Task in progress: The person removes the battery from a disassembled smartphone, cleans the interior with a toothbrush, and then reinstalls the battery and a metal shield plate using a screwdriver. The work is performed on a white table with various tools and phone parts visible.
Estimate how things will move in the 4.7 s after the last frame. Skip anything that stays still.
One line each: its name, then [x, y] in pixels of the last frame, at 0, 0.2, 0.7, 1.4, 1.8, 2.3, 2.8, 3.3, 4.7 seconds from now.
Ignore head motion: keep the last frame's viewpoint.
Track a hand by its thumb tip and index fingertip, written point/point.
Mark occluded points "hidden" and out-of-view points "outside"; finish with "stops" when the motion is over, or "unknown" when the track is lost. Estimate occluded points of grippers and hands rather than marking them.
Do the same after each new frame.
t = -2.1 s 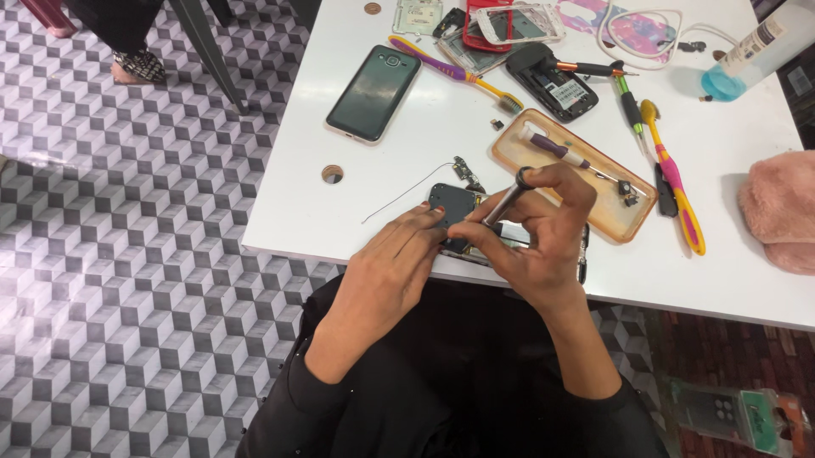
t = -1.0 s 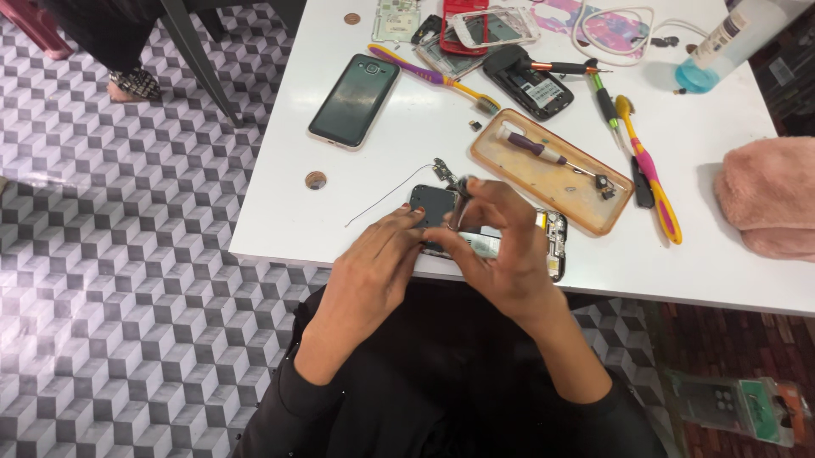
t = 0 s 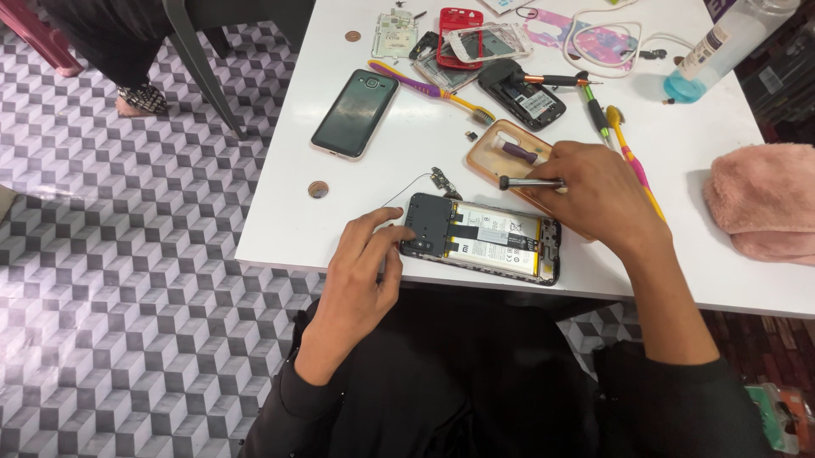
silver precision screwdriver with black cap: [532, 183] [520, 184] [521, 188] [435, 176] [417, 179] [427, 179] [424, 185] [428, 181] [441, 123]
right hand: [528, 194]/[529, 179] [526, 193]/[532, 181] [535, 197]/[532, 185] [438, 197]/[436, 194] [413, 203]/[411, 193] [418, 204]/[415, 191] [415, 204]/[413, 193] [416, 202]/[416, 193] [439, 162]/[440, 84]

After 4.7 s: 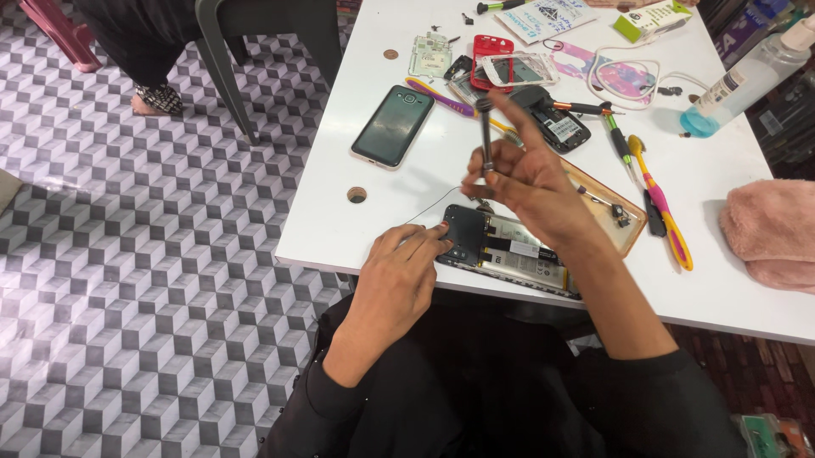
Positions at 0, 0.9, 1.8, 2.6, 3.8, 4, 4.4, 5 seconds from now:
silver precision screwdriver with black cap: [486, 142] [483, 165] [461, 183] [467, 163] [475, 158] [479, 153] [478, 153] [486, 162]
left hand: [428, 266]/[444, 242] [425, 264]/[443, 243] [426, 263]/[442, 245] [425, 263]/[443, 242] [427, 267]/[443, 241] [429, 271]/[441, 244] [548, 361]/[543, 361] [594, 359]/[559, 372]
right hand: [482, 179]/[488, 107] [456, 192]/[495, 114] [447, 200]/[474, 141] [460, 189]/[485, 125] [456, 186]/[491, 115] [465, 176]/[495, 111] [472, 173]/[496, 112] [474, 182]/[507, 121]

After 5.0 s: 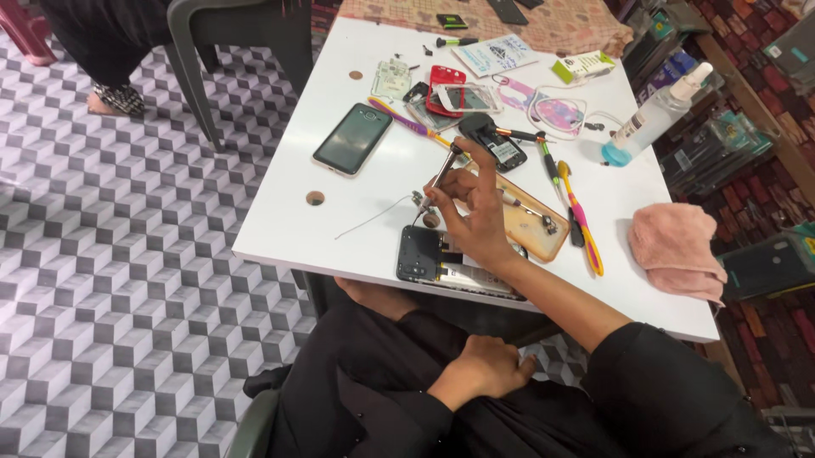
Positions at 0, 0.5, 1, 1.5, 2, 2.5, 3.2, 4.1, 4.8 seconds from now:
silver precision screwdriver with black cap: [441, 176] [441, 172] [443, 170] [447, 169] [447, 174] [453, 172] [480, 149] [553, 167] [550, 185]
opened smartphone with exposed battery: [462, 265] [462, 265] [462, 265] [462, 263] [464, 267] [468, 260] [469, 243] stops
left hand: [536, 360]/[507, 375] [539, 397]/[507, 408] [491, 395]/[491, 378] [411, 300]/[419, 272] [404, 293]/[411, 271] [404, 290]/[415, 268] [393, 231]/[400, 224] [403, 212]/[408, 205] [404, 209]/[405, 204]
right hand: [430, 192]/[459, 141] [432, 191]/[458, 140] [434, 189]/[458, 139] [441, 184]/[467, 133] [440, 189]/[464, 139] [447, 188]/[471, 139] [471, 164]/[503, 117] [545, 174]/[576, 131] [544, 189]/[584, 158]

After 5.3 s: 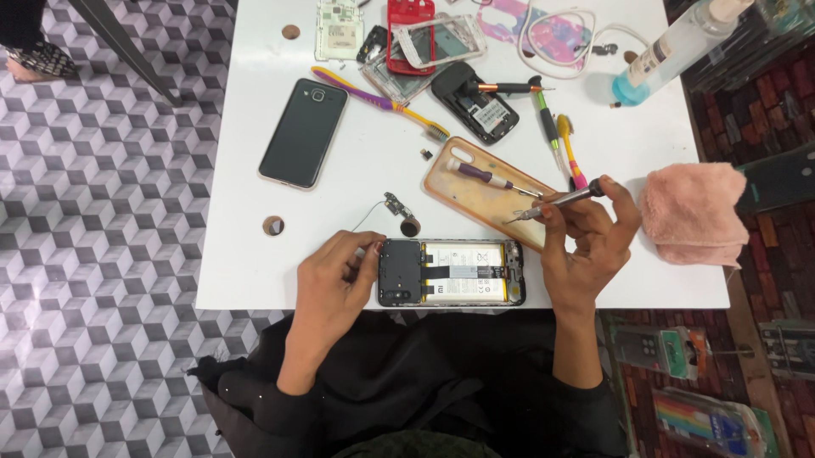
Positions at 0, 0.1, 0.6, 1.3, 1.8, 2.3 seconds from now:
silver precision screwdriver with black cap: [558, 202] [559, 206] [556, 212] [555, 227] [557, 226] [545, 221]
left hand: [377, 248]/[379, 237] [377, 248]/[381, 238] [379, 253]/[382, 244] [370, 257]/[372, 252] [368, 253]/[366, 252] [364, 246]/[362, 244]
right hand: [545, 204]/[603, 178] [546, 207]/[604, 181] [543, 210]/[596, 191] [544, 224]/[594, 212] [550, 222]/[599, 209] [538, 213]/[581, 198]

